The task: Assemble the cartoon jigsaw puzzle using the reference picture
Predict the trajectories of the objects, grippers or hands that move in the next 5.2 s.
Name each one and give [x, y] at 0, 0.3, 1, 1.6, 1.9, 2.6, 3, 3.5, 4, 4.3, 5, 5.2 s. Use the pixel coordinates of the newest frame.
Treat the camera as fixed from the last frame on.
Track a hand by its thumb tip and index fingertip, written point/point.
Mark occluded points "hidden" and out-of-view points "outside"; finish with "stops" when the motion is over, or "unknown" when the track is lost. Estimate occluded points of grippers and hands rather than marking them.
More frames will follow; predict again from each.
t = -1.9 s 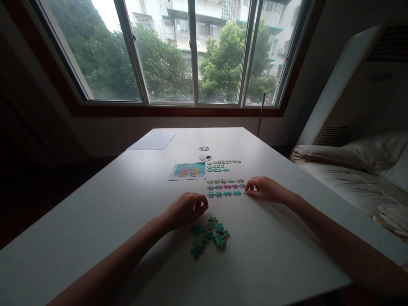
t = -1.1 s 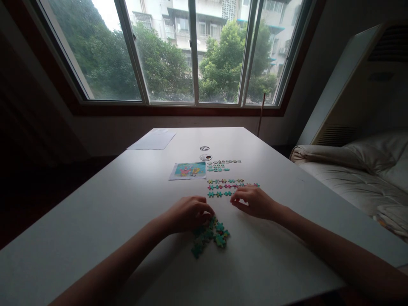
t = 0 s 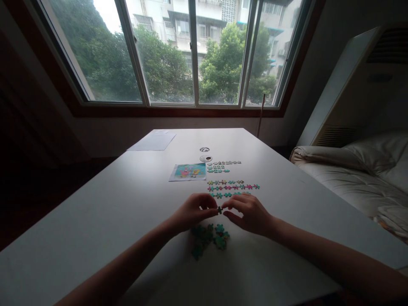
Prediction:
green patterned jigsaw piece: [219, 210] [221, 211] [234, 183] [248, 181] stops
teal jigsaw piece: [219, 229] [219, 229] [219, 229] [219, 229] [219, 229] [219, 229] [222, 220] [224, 223] [225, 223] [222, 220] [217, 203] [218, 204]
left hand: [219, 212]/[216, 212] [222, 213]/[218, 212] [206, 210]/[208, 212] [205, 210]/[207, 211] [205, 210]/[207, 211] [204, 209]/[207, 210] [205, 209]/[207, 212] [207, 211]/[209, 214] [209, 213]/[211, 216] [215, 221]/[217, 220] [215, 204]/[213, 209] [215, 205]/[214, 210]
right hand: [226, 214]/[224, 210] [227, 212]/[225, 211] [242, 187]/[239, 185] [251, 181]/[252, 181] [251, 182]/[251, 182] [228, 224]/[219, 226] [229, 225]/[223, 220] [230, 224]/[223, 220] [231, 226]/[225, 220] [228, 222]/[227, 219] [227, 203]/[225, 206] [226, 204]/[224, 207]

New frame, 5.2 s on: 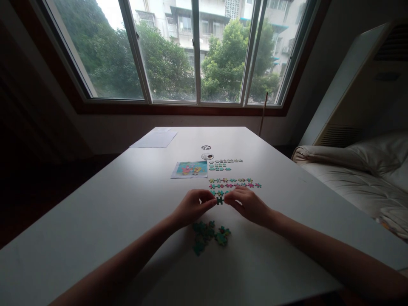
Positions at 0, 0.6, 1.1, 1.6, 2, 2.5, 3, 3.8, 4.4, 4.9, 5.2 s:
teal jigsaw piece: [220, 201] [224, 195] [239, 178] [256, 191] stops
green and red jigsaw piece: [227, 232] [227, 232] [227, 232] [227, 232] [227, 232] [227, 232] [226, 229] [222, 205] [223, 202] [233, 183] [235, 181]
left hand: [217, 201]/[216, 206] [216, 200]/[214, 204] [211, 201]/[210, 204] [209, 199]/[208, 203] [209, 199]/[208, 202] [209, 198]/[209, 201] [213, 202]/[212, 205] [219, 205]/[217, 210] [216, 202]/[215, 206] [207, 202]/[207, 206] [207, 202]/[206, 205]
right hand: [228, 201]/[226, 204] [232, 195]/[230, 195] [246, 181]/[245, 181] [260, 192]/[261, 193] [257, 194]/[256, 193] [236, 220]/[235, 214] [229, 233]/[228, 228] [228, 208]/[227, 205] [231, 202]/[230, 203] [240, 188]/[240, 187] [243, 183]/[242, 182]

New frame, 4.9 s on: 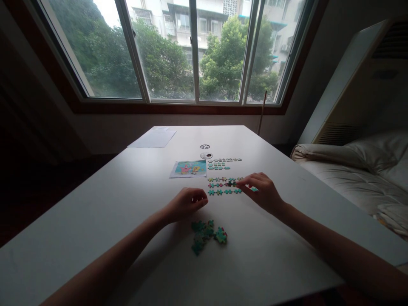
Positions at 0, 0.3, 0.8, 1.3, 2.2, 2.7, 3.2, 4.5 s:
green and red jigsaw piece: [231, 182] [234, 180] [257, 179] stops
green jigsaw edge piece: [221, 238] [221, 238] [221, 238] [221, 238] [219, 235] [222, 212] [222, 207] [236, 182]
left hand: [206, 202]/[205, 206] [206, 201]/[205, 205] [206, 201]/[205, 204] [205, 200]/[204, 204] [205, 200]/[204, 204] [219, 213]/[216, 218] [219, 208]/[217, 213] [212, 203]/[211, 209]
right hand: [239, 187]/[239, 187] [242, 182]/[241, 181] [261, 180]/[262, 180] [259, 180]/[257, 179] [227, 245]/[221, 232] [226, 216]/[220, 210] [227, 209]/[221, 198] [243, 184]/[241, 183]

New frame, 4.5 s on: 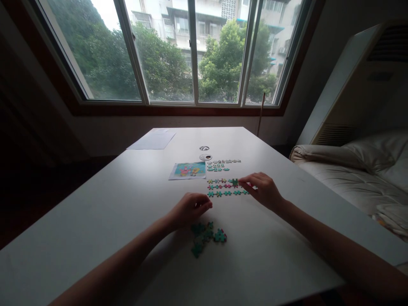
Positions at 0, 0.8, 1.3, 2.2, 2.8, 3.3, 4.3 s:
green jigsaw edge piece: [235, 183] [226, 164] stops
teal jigsaw piece: [220, 235] [220, 235] [220, 235] [216, 237] [217, 238] [220, 214] [217, 208]
left hand: [211, 205]/[210, 210] [205, 201]/[204, 206] [202, 197]/[201, 202] [204, 205]/[202, 212] [207, 206]/[206, 213] [205, 214]/[211, 214] [212, 213]/[213, 207]
right hand: [242, 185]/[240, 184] [228, 165]/[228, 165] [230, 164]/[230, 165] [221, 245]/[219, 239] [223, 243]/[220, 236] [224, 219]/[224, 213] [226, 208]/[225, 204]

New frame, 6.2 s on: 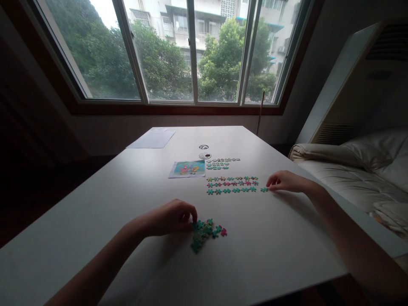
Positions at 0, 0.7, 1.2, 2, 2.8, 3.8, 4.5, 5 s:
green jigsaw edge piece: [196, 224] [194, 219] [208, 206] [216, 211] [233, 181] [231, 165] stops
teal jigsaw edge piece: hidden hidden [197, 224] [197, 224] [197, 224] [193, 210] [193, 209] [210, 197]
left hand: [192, 228]/[195, 227] [187, 220]/[184, 220] [209, 208]/[204, 208] [216, 214]/[212, 213] [194, 221]/[200, 219] [192, 212]/[196, 211] [191, 211]/[192, 210] [211, 200]/[211, 194]
right hand: [268, 190]/[267, 189] [262, 190]/[262, 190] [236, 198]/[236, 199] [223, 212]/[222, 214] [241, 185]/[239, 185] [233, 166]/[232, 167] [226, 165]/[226, 166] [222, 203]/[221, 202]

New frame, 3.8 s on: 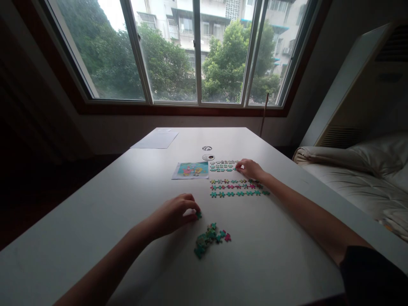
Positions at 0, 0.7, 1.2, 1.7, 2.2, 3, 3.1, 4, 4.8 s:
teal jigsaw edge piece: [198, 215] [199, 213] [217, 203] [221, 207] [245, 181] [246, 173] [247, 170] [242, 172] [242, 172]
left hand: [198, 216]/[201, 216] [196, 215]/[197, 214] [217, 205]/[216, 199] [221, 209]/[217, 205] [199, 208]/[202, 210] [198, 212]/[203, 215] [198, 212]/[203, 215] [205, 223]/[208, 227] [213, 233]/[213, 233]
right hand: [238, 169]/[237, 170] [231, 168]/[231, 169] [228, 209]/[227, 207] [222, 213]/[223, 205] [248, 186]/[248, 181] [248, 176]/[248, 174] [248, 172]/[249, 171] [269, 178]/[269, 179] [232, 217]/[232, 220]

